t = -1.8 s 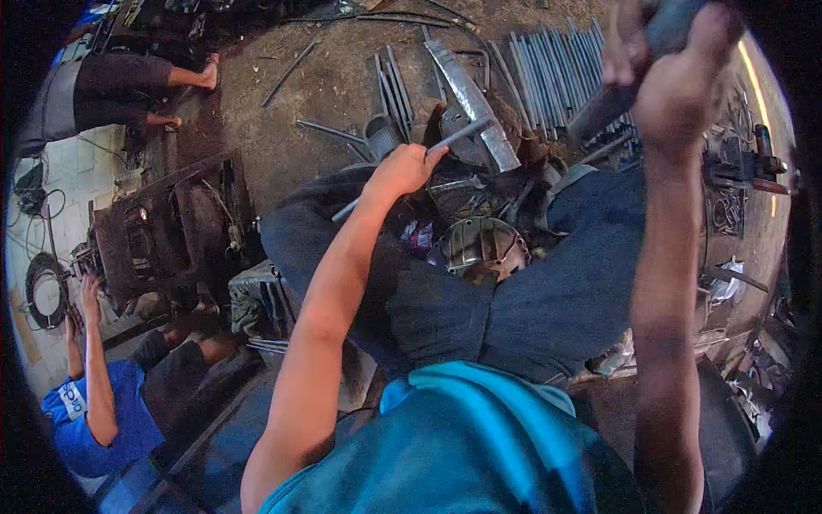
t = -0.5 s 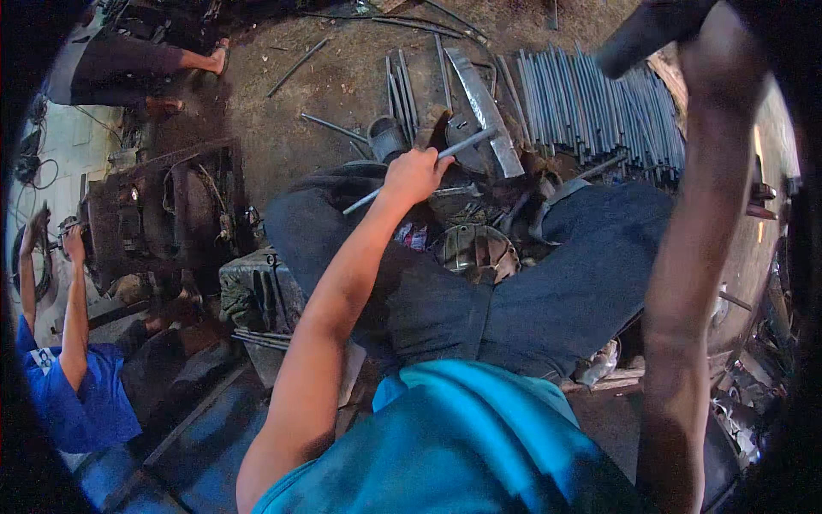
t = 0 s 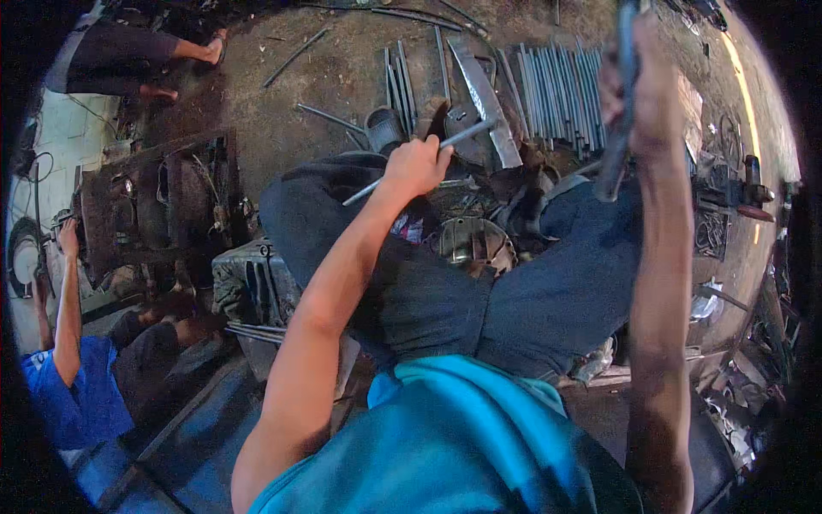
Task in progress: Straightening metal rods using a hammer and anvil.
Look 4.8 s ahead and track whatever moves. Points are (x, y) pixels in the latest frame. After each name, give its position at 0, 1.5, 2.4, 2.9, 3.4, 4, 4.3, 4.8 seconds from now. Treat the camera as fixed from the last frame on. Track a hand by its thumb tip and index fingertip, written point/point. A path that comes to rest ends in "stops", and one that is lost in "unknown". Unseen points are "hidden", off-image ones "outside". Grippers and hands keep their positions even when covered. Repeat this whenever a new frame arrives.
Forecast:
ball-peen hammer with metal handle: (627, 58) (678, 7) hidden (677, 13) (542, 133) (526, 155) (684, 34) (542, 130)
right hand: (634, 39)/(605, 63) outside/(627, 20) (683, 53)/(648, 47) outside (532, 95)/(531, 124) (533, 108)/(534, 133) (651, 12)/(632, 41) (525, 100)/(536, 129)

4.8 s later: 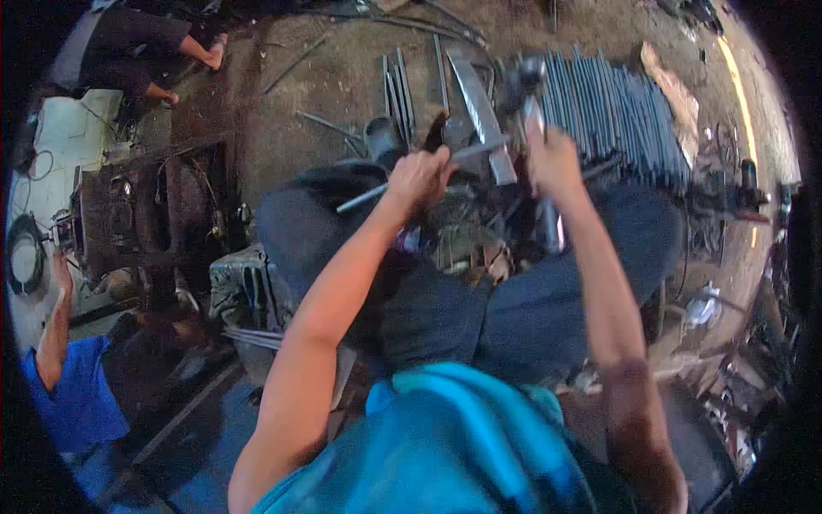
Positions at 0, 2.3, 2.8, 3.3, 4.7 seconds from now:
ball-peen hammer with metal handle: (538, 139) (619, 41) (533, 152) (680, 56) (700, 52)
right hand: (522, 109)/(533, 138) (618, 1)/(596, 24) (523, 121)/(526, 155) (666, 28)/(637, 45) unknown

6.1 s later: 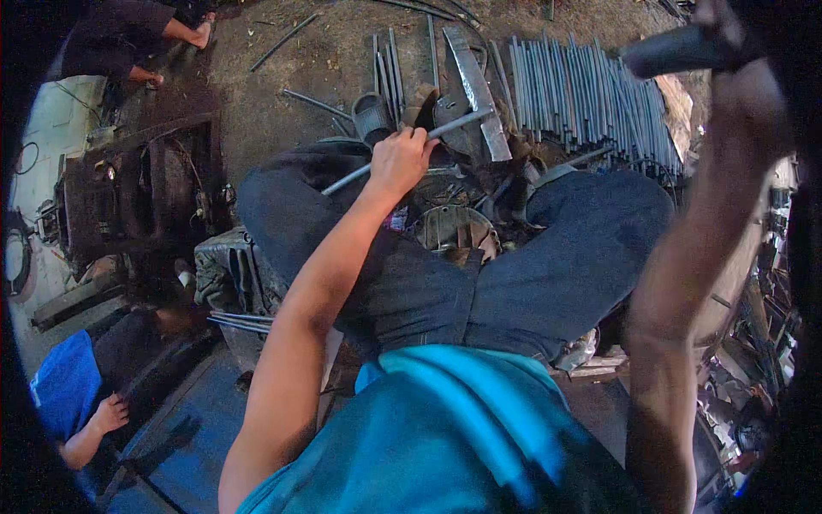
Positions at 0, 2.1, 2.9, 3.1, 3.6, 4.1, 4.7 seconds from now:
grey metal rod: (407, 146) (423, 149) (422, 149) (421, 146) (425, 147) (428, 149) (428, 109)
ball-peen hammer with metal handle: (713, 45) (711, 51) (658, 78) (544, 91) (539, 117) (540, 134) (541, 149)
left hand: (434, 143)/(419, 143) (441, 138)/(426, 164) (444, 139)/(426, 162) (438, 134)/(421, 161) (440, 135)/(425, 166) (444, 136)/(425, 161) (428, 107)/(423, 142)

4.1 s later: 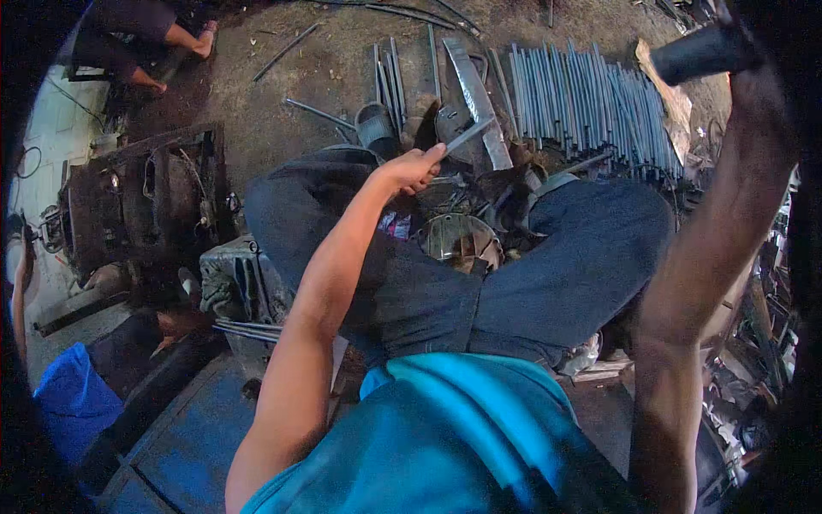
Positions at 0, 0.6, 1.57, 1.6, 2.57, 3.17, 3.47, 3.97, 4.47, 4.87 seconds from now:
grey metal rod: (430, 159) (431, 121) (506, 151) (511, 153) (487, 174) (523, 182) (534, 175) (548, 191) (539, 176) (551, 165)
ball-peen hammer with metal handle: (541, 143) (542, 157) (498, 152) (496, 152) (490, 155) stops
left hand: (446, 146)/(428, 171) (430, 118)/(426, 153) (528, 166)/(482, 134) (530, 168)/(483, 135) (489, 173)/(440, 143) (543, 198)/(486, 158) (549, 205)/(494, 161) (515, 182)/(528, 231) (513, 168)/(512, 239) (524, 183)/(529, 217)

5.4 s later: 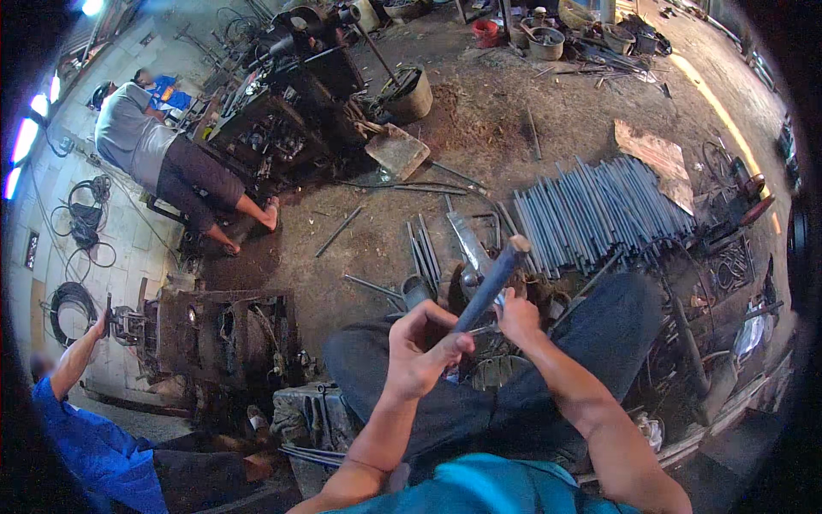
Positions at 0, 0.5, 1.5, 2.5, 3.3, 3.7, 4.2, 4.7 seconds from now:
grey metal rod: (469, 317) (436, 322) (443, 329) (434, 314) stops
ball-peen hammer with metal handle: (501, 298) (530, 294) (520, 303) (521, 192) (531, 182) (513, 238) (510, 286) (537, 212)
left hand: (470, 337)/(454, 332) (453, 316)/(432, 322) (469, 313)/(454, 321) (465, 306)/(445, 313) (465, 308)/(445, 316) (461, 299)/(441, 306) (462, 309)/(443, 317) (461, 307)/(449, 310)
right hand: (497, 308)/(511, 302) (516, 289)/(522, 298) (505, 301)/(510, 306) (518, 180)/(518, 202) (536, 162)/(518, 182) (506, 228)/(514, 252) (494, 275)/(505, 284) (523, 212)/(519, 221)

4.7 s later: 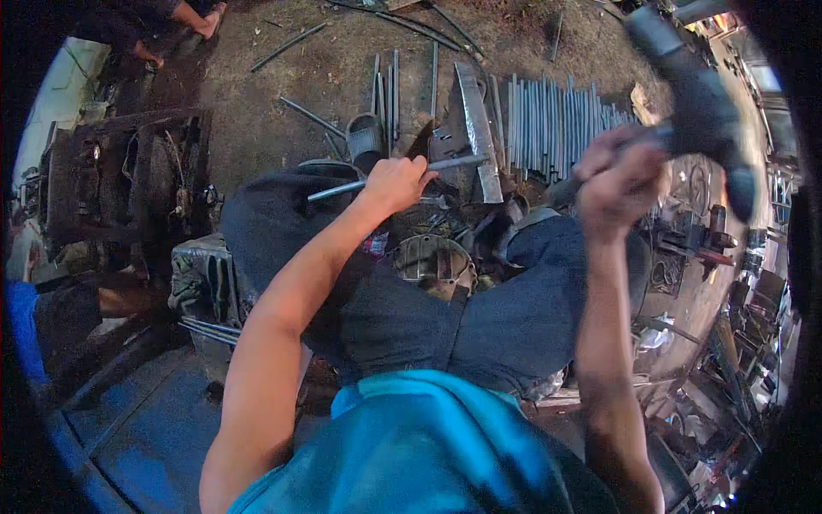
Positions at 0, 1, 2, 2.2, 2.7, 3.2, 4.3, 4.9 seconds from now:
ball-peen hammer with metal handle: (649, 144) (522, 190) (652, 114) (686, 139) (602, 122) (517, 183) (709, 105) (618, 110)
right hand: (640, 134)/(611, 133) (518, 171)/(512, 194) (687, 100)/(637, 109) (716, 147)/(657, 124) (621, 92)/(588, 121) (521, 161)/(513, 192) (773, 132)/(726, 102) (641, 91)/(605, 108)

